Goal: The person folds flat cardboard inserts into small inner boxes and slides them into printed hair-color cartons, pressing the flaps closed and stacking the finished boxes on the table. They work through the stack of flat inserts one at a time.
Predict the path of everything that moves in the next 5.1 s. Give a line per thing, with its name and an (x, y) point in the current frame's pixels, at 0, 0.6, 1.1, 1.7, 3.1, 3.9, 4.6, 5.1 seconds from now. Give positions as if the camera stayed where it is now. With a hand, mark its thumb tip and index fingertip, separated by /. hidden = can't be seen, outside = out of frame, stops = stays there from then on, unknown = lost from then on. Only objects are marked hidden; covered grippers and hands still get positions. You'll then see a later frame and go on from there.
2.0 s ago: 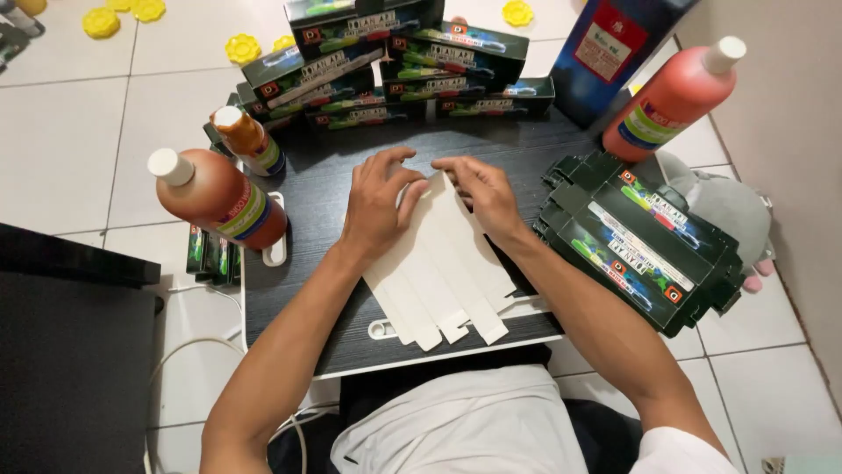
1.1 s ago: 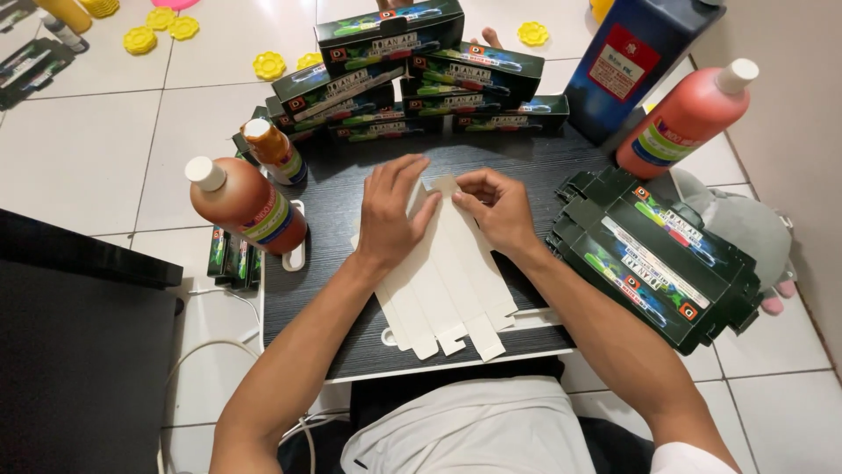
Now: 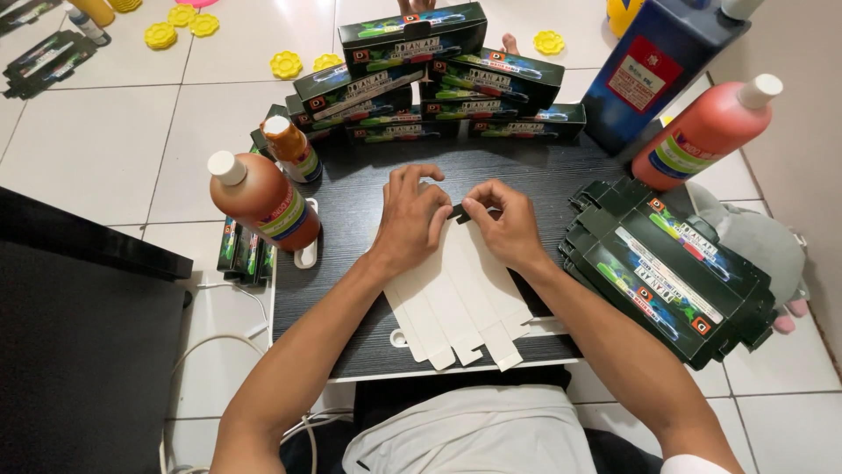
left hand: (449, 207)/(444, 211) (453, 212)/(449, 213) (439, 194)/(436, 197) (436, 188)/(427, 169) (445, 207)/(444, 212) (452, 216)/(446, 219) stops
right hand: (466, 201)/(466, 202) (464, 207)/(465, 206) (458, 221)/(460, 195) (458, 225)/(452, 199) (464, 211)/(463, 200) (462, 213)/(463, 211) (463, 215)/(463, 215) (462, 218)/(463, 218)

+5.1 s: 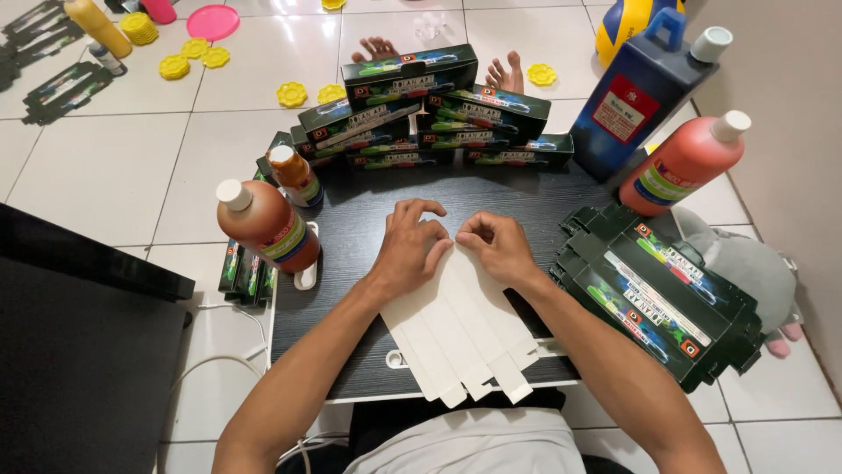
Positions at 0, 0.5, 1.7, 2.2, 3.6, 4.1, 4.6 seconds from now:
foldable carton blank, white inside and printed dark green outside: (454, 315) (453, 306) (458, 296) (461, 302) (469, 302) stops
left hand: (449, 241)/(442, 245) (447, 235)/(440, 238) (445, 236)/(439, 237) (439, 245)/(437, 249) (444, 248)/(439, 247) (449, 237)/(446, 231) (445, 227)/(439, 201)
right hand: (459, 238)/(460, 238) (459, 231)/(466, 223) (466, 230)/(470, 189) (463, 239)/(465, 196) (460, 237)/(467, 206) (460, 236)/(468, 227) (460, 240)/(463, 218)

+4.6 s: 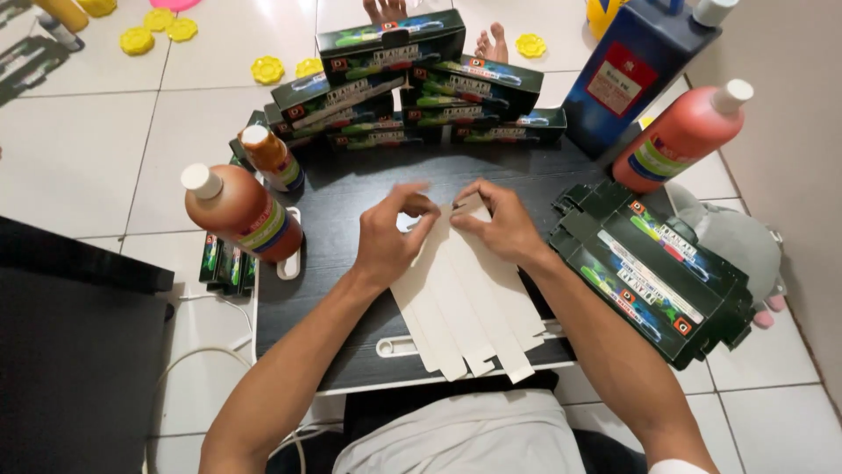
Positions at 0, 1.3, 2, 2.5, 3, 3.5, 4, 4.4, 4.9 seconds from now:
left hand: (436, 213)/(429, 186) (436, 235)/(434, 238) (439, 236)/(435, 238) (438, 232)/(434, 236) (459, 230)/(456, 218) (439, 204)/(441, 202) (442, 209)/(439, 210) (437, 202)/(436, 203) (435, 201)/(430, 197)
right hand: (451, 225)/(454, 204) (449, 236)/(451, 211) (453, 234)/(452, 200) (450, 232)/(452, 194) (465, 201)/(465, 178) (455, 218)/(453, 190) (455, 214)/(454, 188) (453, 220)/(454, 194) (452, 224)/(449, 197)

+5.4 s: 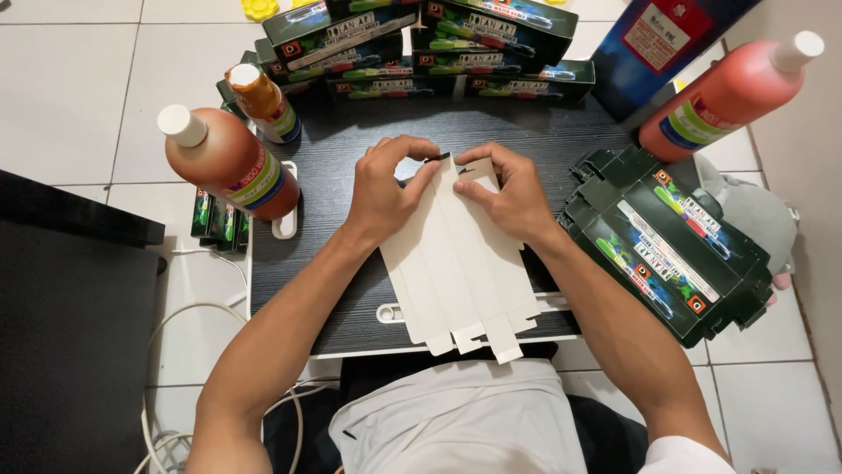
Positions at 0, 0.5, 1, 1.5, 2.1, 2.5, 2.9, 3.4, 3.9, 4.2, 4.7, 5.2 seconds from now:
foldable carton blank, white inside and printed dark green outside: (454, 257) (454, 260) (451, 259) (461, 254) (463, 243) (465, 240) (466, 244) (464, 253) (465, 249) stops
left hand: (438, 164)/(438, 154) (438, 171)/(434, 161) (431, 155)/(426, 142) (448, 186)/(435, 182) (430, 171)/(441, 128) (444, 179)/(440, 152) (439, 187)/(438, 180) (436, 194)/(440, 192) (429, 193)/(435, 179) (429, 193)/(440, 175) (444, 185)/(432, 165) (446, 179)/(440, 177)
right hand: (457, 187)/(456, 161) (455, 190)/(453, 167) (450, 209)/(451, 163) (460, 188)/(465, 169) (473, 175)/(482, 168) (480, 169)/(494, 150) (476, 171)/(486, 152) (466, 184)/(470, 160) (475, 178)/(479, 158) (477, 177)/(482, 155) (479, 174)/(486, 150) (479, 171)/(488, 148)

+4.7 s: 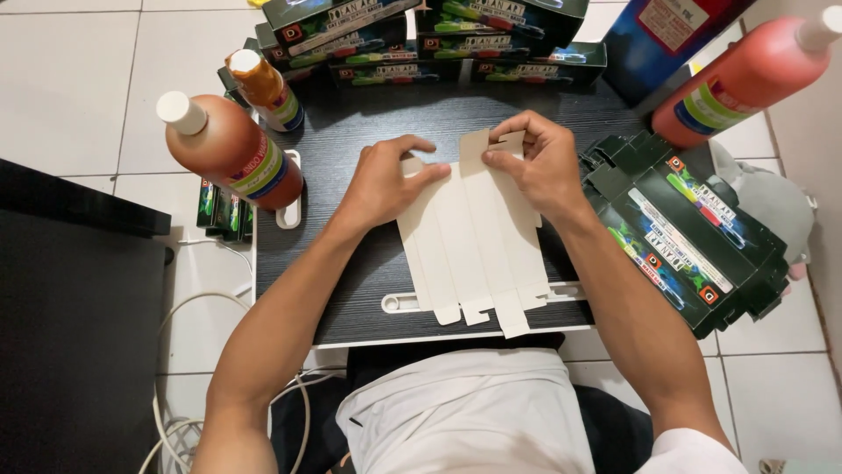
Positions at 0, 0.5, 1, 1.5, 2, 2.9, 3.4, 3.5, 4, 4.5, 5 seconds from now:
left hand: (447, 172)/(436, 151) (450, 166)/(444, 164) (438, 183)/(446, 158) (435, 185)/(443, 162) (438, 175)/(442, 158) (441, 158)/(432, 135) (430, 157)/(429, 141) (434, 165)/(430, 148) (431, 161)/(434, 147) (429, 150)/(430, 148) (432, 155)/(430, 159)
right hand: (483, 160)/(491, 136) (484, 158)/(493, 134) (473, 166)/(479, 138) (471, 168)/(475, 142) (485, 159)/(490, 133) (481, 159)/(488, 135) (498, 149)/(506, 125) (502, 147)/(510, 123) (500, 150)/(508, 125) (497, 146)/(506, 121) (499, 142)/(510, 120)

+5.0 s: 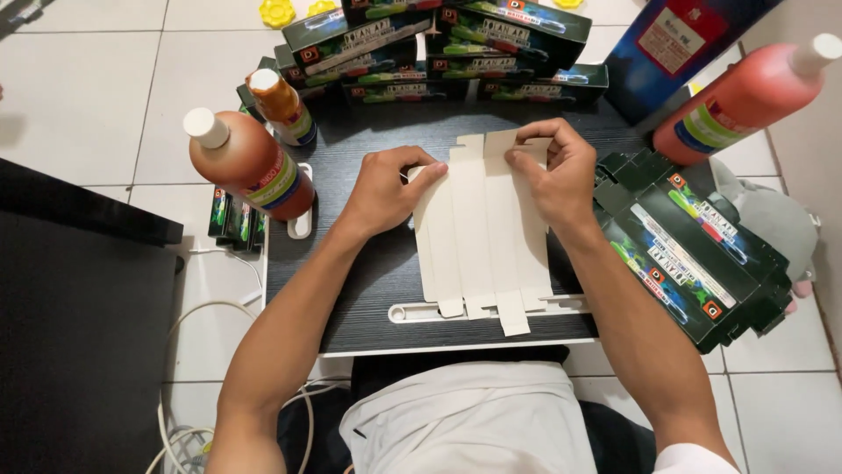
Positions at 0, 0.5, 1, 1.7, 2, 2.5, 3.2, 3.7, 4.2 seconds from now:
foldable carton blank, white inside and printed dark green outside: (480, 229) (480, 228) (478, 230) (470, 216) (475, 215) (479, 203) (458, 198) (447, 191) (436, 163)
left hand: (443, 166)/(440, 170) (441, 158)/(441, 173) (445, 163)/(443, 155) (449, 155)/(442, 173) (441, 172)/(445, 182) (485, 173)/(479, 142) (452, 168)/(468, 145) (438, 143)/(454, 116) (434, 119)/(452, 115)
right hand: (508, 154)/(518, 134) (508, 154)/(520, 135) (503, 156)/(515, 130) (520, 135)/(527, 125) (535, 133)/(541, 122) (492, 142)/(503, 121) (494, 158)/(481, 109) (440, 190)/(470, 145) (442, 205)/(446, 205)

